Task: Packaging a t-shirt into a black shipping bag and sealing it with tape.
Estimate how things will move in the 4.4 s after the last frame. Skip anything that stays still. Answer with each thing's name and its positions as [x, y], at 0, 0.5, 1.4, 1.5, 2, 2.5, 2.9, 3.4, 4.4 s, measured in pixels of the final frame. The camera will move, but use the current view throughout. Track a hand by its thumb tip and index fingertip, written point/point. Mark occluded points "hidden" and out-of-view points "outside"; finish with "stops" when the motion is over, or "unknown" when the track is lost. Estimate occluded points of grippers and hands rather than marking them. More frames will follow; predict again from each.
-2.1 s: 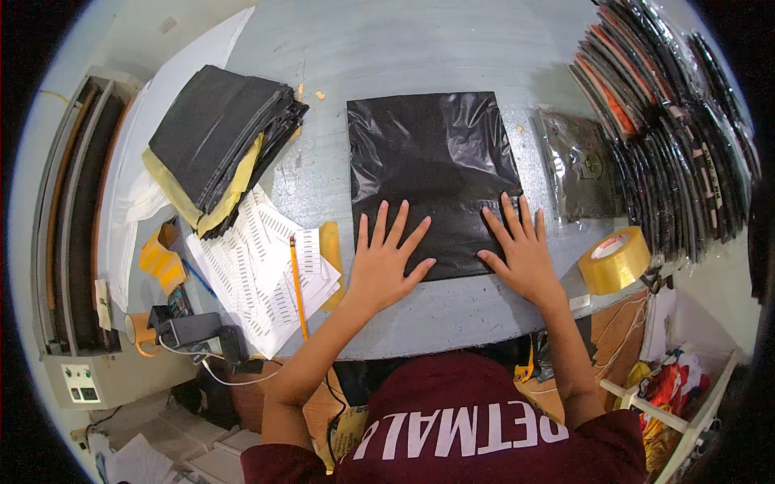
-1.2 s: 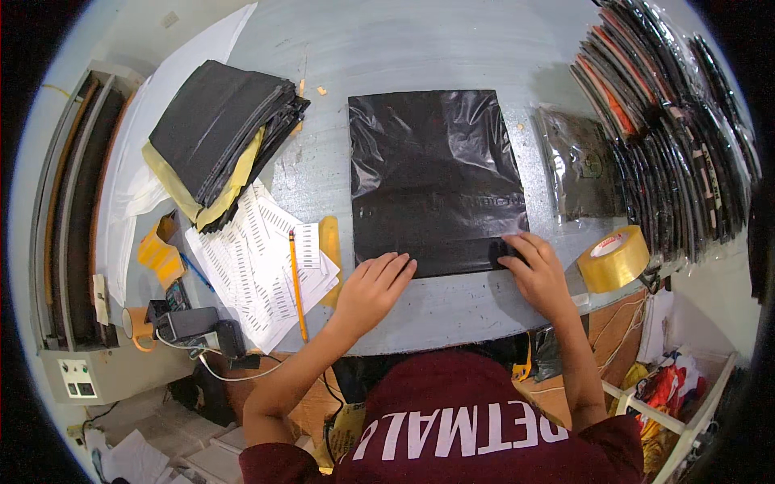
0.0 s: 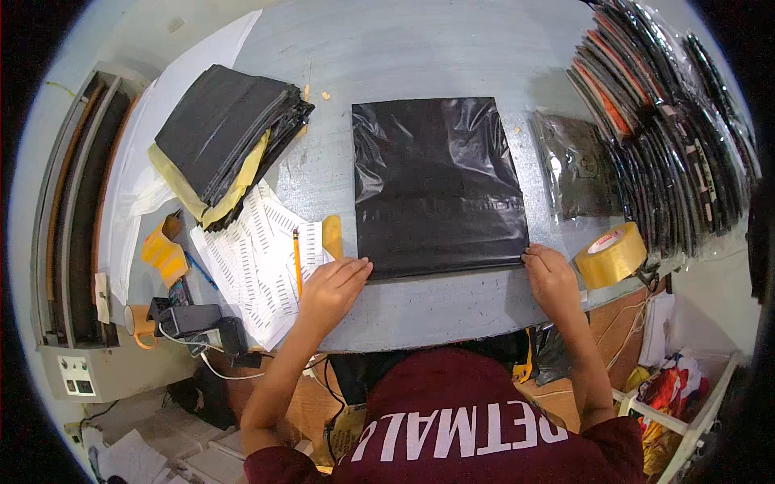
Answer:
black shipping bag: [438, 185] [438, 207] [435, 184] [433, 184] [433, 183] [433, 178] stops
left hand: [362, 281]/[368, 266] [352, 297]/[356, 287] [358, 163]/[356, 172] [356, 167]/[353, 176] [357, 168]/[351, 176] [371, 161]/[366, 157] [461, 195]/[453, 168] [460, 195]/[456, 163] [449, 192]/[443, 159]
right hand: [532, 267]/[529, 259] [559, 270]/[560, 263] [517, 154]/[520, 162] [513, 157]/[518, 166] [508, 157]/[517, 168] [502, 155]/[515, 163] [502, 156]/[514, 163] [483, 158]/[489, 145] [461, 184]/[474, 152]

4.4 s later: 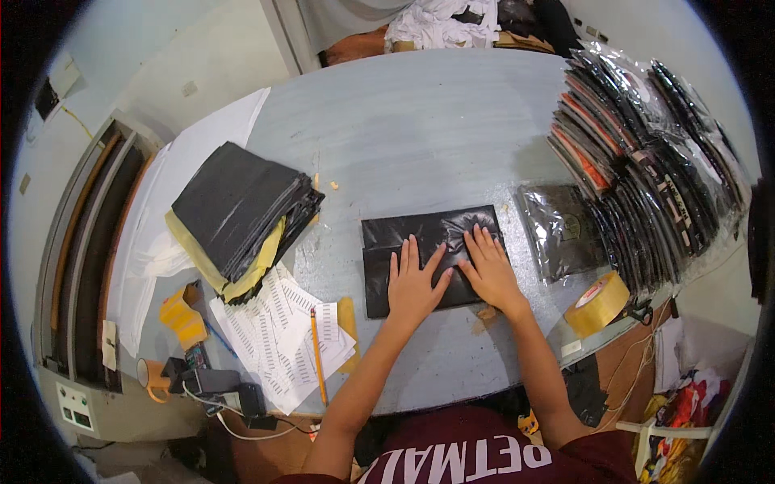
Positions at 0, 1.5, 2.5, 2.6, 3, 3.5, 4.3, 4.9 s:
right hand: [460, 263]/[469, 233] [466, 264]/[486, 231] [445, 265]/[443, 236] [444, 264]/[442, 236] [446, 266]/[448, 233] [468, 256]/[483, 224] [447, 260]/[442, 239] [439, 269]/[436, 236]

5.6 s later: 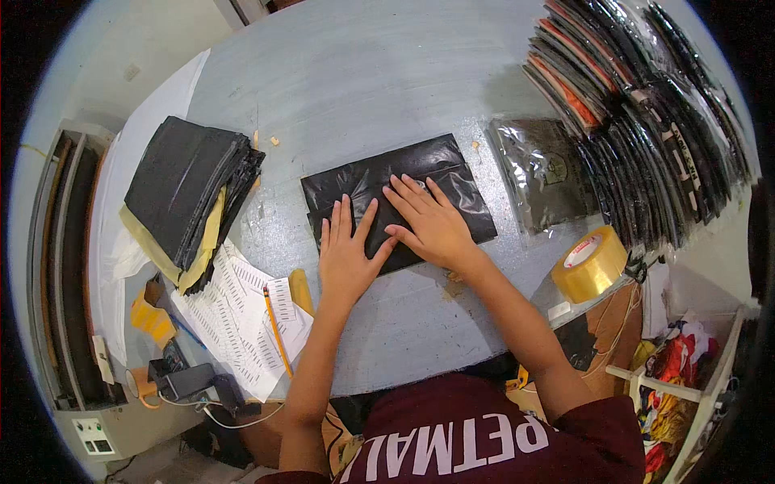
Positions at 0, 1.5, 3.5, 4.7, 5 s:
roll of clear yellowish packing tape: [589, 264] [589, 264] [596, 265] [500, 293] [497, 293]
large black-handled scissors: [633, 269] [633, 269] [635, 277] [539, 349] [463, 361]
right hand: [390, 229]/[390, 187] [444, 195]/[454, 164] [653, 278]/[649, 269] [576, 345]/[568, 321] [486, 389]/[474, 373]

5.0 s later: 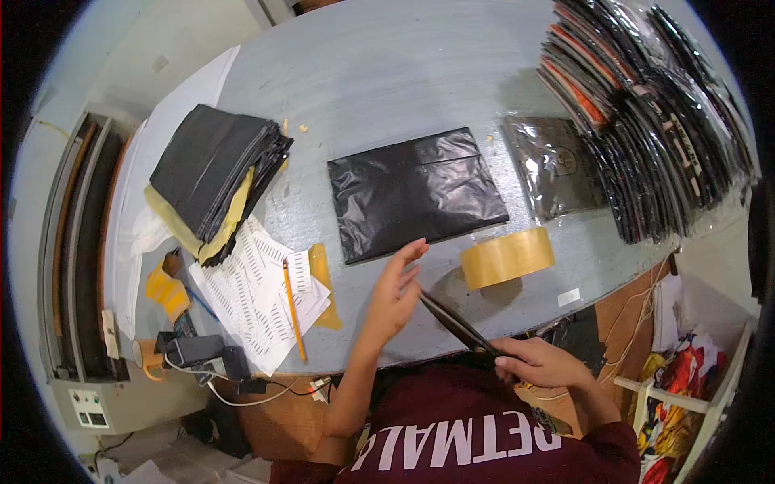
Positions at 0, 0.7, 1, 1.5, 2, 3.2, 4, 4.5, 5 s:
large black-handled scissors: [475, 339] [393, 287] [403, 286] [401, 290] [421, 232] [422, 270] [419, 294] [420, 282] [420, 279]
small white sheet of printed labels: [298, 272] [298, 272] [298, 272] [301, 265] [356, 262] [342, 241] [333, 226] [338, 231] [344, 231]
left hand: [425, 279]/[421, 241] [359, 253]/[388, 261] [355, 256]/[350, 250] [316, 268]/[310, 262] [372, 280]/[373, 270] [363, 245]/[372, 237] [353, 227]/[360, 212] [362, 231]/[367, 214] [366, 233]/[365, 216]
right hand: [496, 371]/[485, 357] [434, 337]/[422, 323] [438, 341]/[423, 323] [434, 342]/[423, 327] [404, 292]/[418, 280] [429, 354]/[423, 321] [433, 372]/[439, 337] [432, 362]/[438, 328] [433, 359]/[438, 326]

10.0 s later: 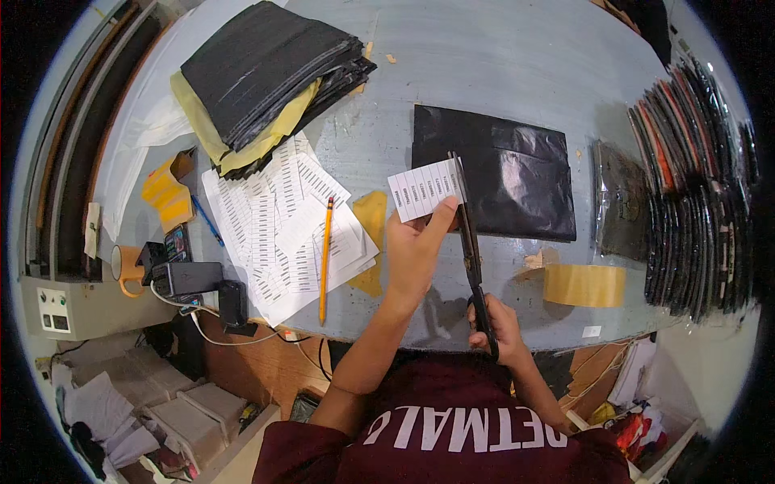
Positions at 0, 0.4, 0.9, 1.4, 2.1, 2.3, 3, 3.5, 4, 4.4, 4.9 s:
large black-handled scissors: [473, 264] [473, 264] [472, 264] [472, 265] [454, 290] [459, 292] [505, 326] [526, 319] [587, 317] [625, 313] [646, 319]
small white sheet of printed labels: [424, 190] [424, 190] [424, 190] [424, 190] [342, 202] hidden hidden hidden hidden hidden hidden
narrow white label strip: hidden hidden hidden hidden [451, 210] [451, 210] [451, 207] [498, 240] [574, 338] [589, 355] [594, 356]
right hand: [462, 342]/[474, 318] [461, 340]/[474, 319] [462, 339]/[474, 318] [461, 338]/[474, 318] [454, 353]/[474, 330] [465, 354]/[488, 333] [533, 367]/[539, 343] [563, 350]/[563, 328] [615, 343]/[619, 324] [641, 335]/[646, 320] [594, 357]/[606, 346]

